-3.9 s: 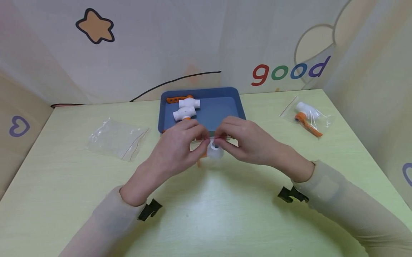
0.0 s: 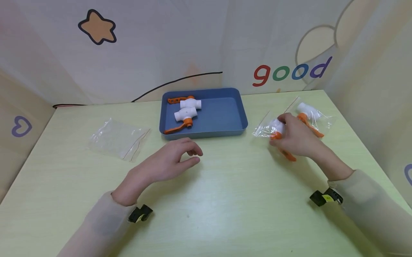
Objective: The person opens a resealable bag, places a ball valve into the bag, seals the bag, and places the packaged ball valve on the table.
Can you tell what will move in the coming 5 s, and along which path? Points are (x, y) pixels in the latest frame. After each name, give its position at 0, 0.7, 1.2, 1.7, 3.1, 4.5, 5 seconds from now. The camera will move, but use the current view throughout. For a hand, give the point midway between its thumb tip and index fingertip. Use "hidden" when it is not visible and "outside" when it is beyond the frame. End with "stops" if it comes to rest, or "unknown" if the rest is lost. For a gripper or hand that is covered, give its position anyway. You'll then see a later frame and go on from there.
clear zip bag containing a white and orange ball valve: (276, 131) (291, 126) (290, 126) (296, 128) stops
clear resealable bag with red strip: (119, 139) (119, 139) (119, 139) (119, 139) (122, 137) (133, 145) (137, 145)
left hand: (202, 157) (197, 157) (193, 155) (180, 144) (148, 146) (150, 146) (154, 146)
right hand: (270, 130) (285, 126) (279, 126) (263, 135) (250, 146) stops

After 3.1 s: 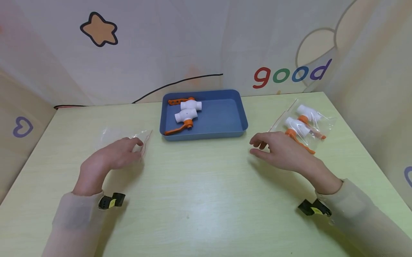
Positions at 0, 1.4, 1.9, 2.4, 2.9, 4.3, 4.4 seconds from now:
clear resealable bag with red strip: (123, 138) (133, 146) (137, 147) (149, 150) (178, 153) (202, 163) (202, 164)
left hand: (149, 147) (150, 147) (154, 147) (166, 150) (190, 154) (208, 159) (207, 159)
right hand: (250, 148) (251, 149) (249, 150) (246, 149) (237, 152) (220, 155) (220, 154)

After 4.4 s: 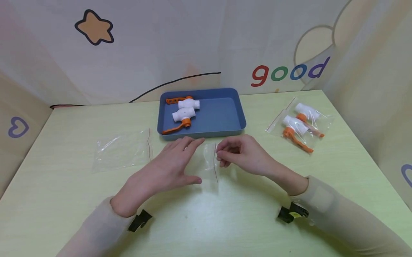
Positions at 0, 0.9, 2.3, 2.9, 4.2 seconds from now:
left hand: (205, 158) (202, 159) (199, 156) (196, 157) (200, 162)
right hand: (218, 153) (214, 154) (209, 154) (214, 146) (196, 118)

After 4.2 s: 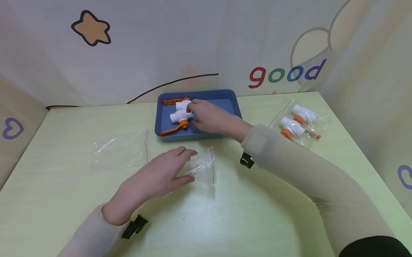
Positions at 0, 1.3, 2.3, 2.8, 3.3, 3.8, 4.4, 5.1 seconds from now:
clear resealable bag with red strip: (198, 167) (197, 168) (196, 168) (192, 164) (183, 155) (176, 149) (180, 144) (184, 139)
white ball valve with orange handle: (182, 118) (184, 120) (185, 118) (193, 115) (210, 113) (221, 117) (215, 127) (210, 129)
left hand: (198, 164) (197, 165) (196, 164) (193, 160) (186, 153) (177, 147) (181, 143) (190, 141)
right hand: (193, 119) (193, 120) (194, 114) (203, 110) (221, 108) (231, 112) (226, 122) (222, 124)

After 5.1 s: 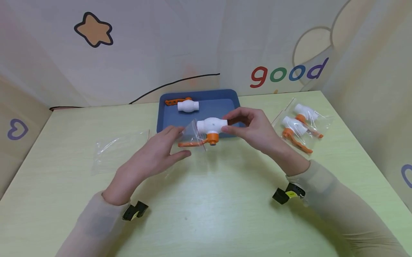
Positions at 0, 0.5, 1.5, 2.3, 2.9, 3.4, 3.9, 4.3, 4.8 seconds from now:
clear resealable bag with red strip: (186, 139) (190, 139) (200, 143) (195, 137) (194, 135) (196, 137) (200, 144) (206, 146) (207, 144)
white ball valve with orange handle: (212, 129) (209, 132) (202, 140) (194, 134) (193, 132) (195, 135) (200, 139) (202, 143) (204, 142)
left hand: (192, 142) (198, 138) (208, 143) (201, 136) (202, 132) (205, 134) (198, 129) (198, 129) (195, 133)
right hand: (224, 124) (222, 128) (213, 135) (215, 137) (208, 135) (207, 133) (210, 128) (212, 123) (216, 125)

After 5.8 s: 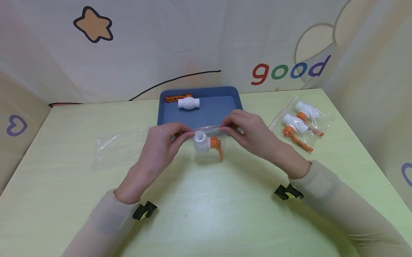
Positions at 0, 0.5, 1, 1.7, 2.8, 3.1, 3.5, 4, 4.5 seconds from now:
white ball valve with orange handle: (205, 143) (208, 144) (209, 146) (210, 146) (210, 148) (212, 146) (210, 149) (212, 150) (213, 151)
left hand: (197, 134) (198, 137) (201, 140) (204, 138) (207, 139) (209, 139) stops
right hand: (223, 131) (221, 134) (220, 136) (220, 137) (223, 135) (223, 136) (220, 138) stops

